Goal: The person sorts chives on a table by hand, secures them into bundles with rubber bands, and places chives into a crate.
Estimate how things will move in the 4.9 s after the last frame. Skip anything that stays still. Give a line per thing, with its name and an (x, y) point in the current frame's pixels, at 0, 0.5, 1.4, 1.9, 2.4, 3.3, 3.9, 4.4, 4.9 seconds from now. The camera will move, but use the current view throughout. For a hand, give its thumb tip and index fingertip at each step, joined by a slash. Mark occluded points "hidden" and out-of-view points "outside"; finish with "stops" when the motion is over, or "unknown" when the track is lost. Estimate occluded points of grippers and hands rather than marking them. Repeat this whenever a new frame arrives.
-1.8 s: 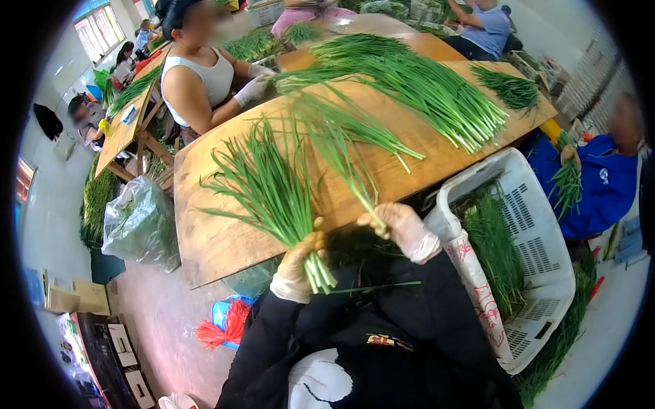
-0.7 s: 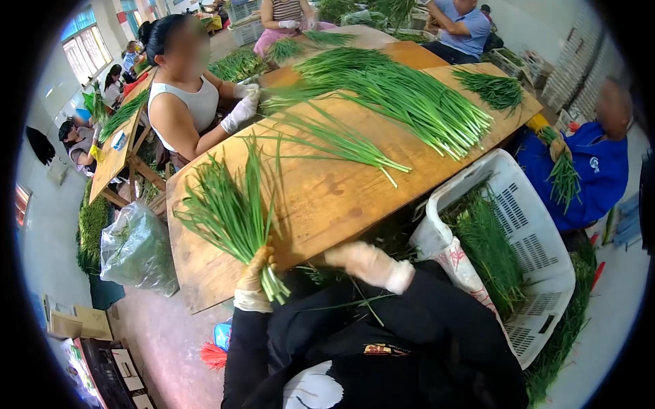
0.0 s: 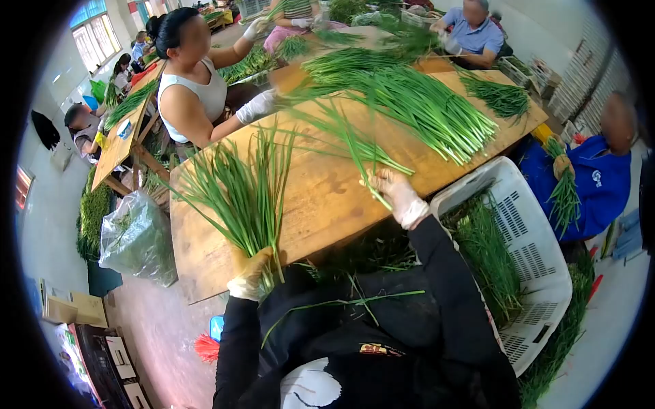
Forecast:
thick bunch of chives: (246, 210) (231, 217) (231, 217) (231, 217) (231, 217) (231, 217) (234, 210) (258, 209) (253, 219)
small bunch of chives: (363, 149) (363, 149) (363, 149) (363, 149) (363, 149) (360, 144) (305, 210) (317, 192) (319, 183)
single chive stalk: (356, 155) (297, 217) (322, 230) (316, 227) (343, 227) (260, 195) hidden hidden hidden
left hand: (266, 246)/(251, 230) (320, 226)/(326, 218) (336, 243)/(351, 239) (345, 276)/(351, 269) (354, 282)/(358, 279) (279, 249)/(269, 216) (240, 243)/(213, 228) (266, 248)/(248, 227) (281, 227)/(291, 217)
right hand: (368, 180)/(368, 179) (357, 259)/(359, 258) (344, 257)/(349, 254) (353, 228)/(357, 226) (347, 259)/(340, 265) (404, 165)/(407, 157) (331, 238)/(323, 243) (341, 231)/(355, 226) (315, 264)/(323, 262)

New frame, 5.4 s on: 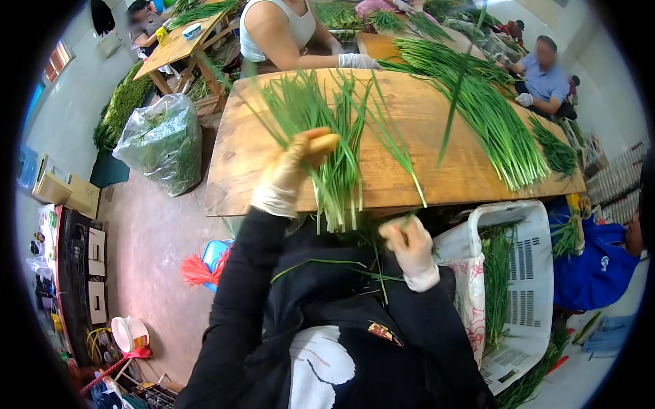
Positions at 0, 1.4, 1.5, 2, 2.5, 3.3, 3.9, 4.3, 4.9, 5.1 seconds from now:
thick bunch of chives: (325, 158) (325, 158) (325, 145) (329, 145) (339, 140) (375, 44) (456, 117) (466, 132) stops
small bunch of chives: (397, 148) (397, 148) (395, 145) (384, 130) (384, 125) hidden hidden hidden hidden hidden
single chive stalk: (287, 143) (361, 138) (361, 138) (360, 130) hidden hidden hidden hidden hidden hidden
left hand: (304, 136)/(324, 133) (324, 173)/(278, 138) (335, 176)/(292, 132) (321, 168)/(295, 138) (349, 181)/(356, 178) (409, 144)/(407, 123) (458, 135)/(451, 145) (479, 168)/(472, 165) (498, 148)/(495, 135) (512, 145)/(517, 129)
right hand: (390, 229)/(390, 233) (419, 167)/(430, 157) (414, 177)/(429, 156) (394, 149)/(404, 154) (330, 214)/(347, 199) (379, 154)/(397, 119) (465, 160)/(488, 139) (508, 163)/(525, 151) (522, 155)/(524, 158) (505, 164)/(509, 160)

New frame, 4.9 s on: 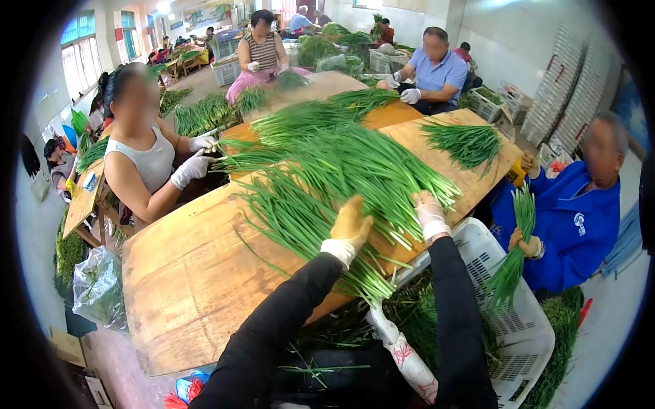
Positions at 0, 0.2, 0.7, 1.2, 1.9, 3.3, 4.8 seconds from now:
thick bunch of chives: (307, 230) (307, 230) (300, 225) (299, 225) (309, 225) (312, 238) (355, 220)
left hand: (367, 216)/(360, 200) (372, 214)/(369, 191) (360, 249)/(350, 229) (356, 248)/(337, 223) (370, 246)/(365, 233) (369, 244)/(353, 223) (428, 361)/(432, 343)
right hand: (412, 195)/(419, 193) (385, 228)/(390, 220) (405, 201)/(415, 187) (404, 194)/(410, 194) (396, 215)/(403, 211) (343, 392)/(352, 393) (487, 374)/(488, 370)

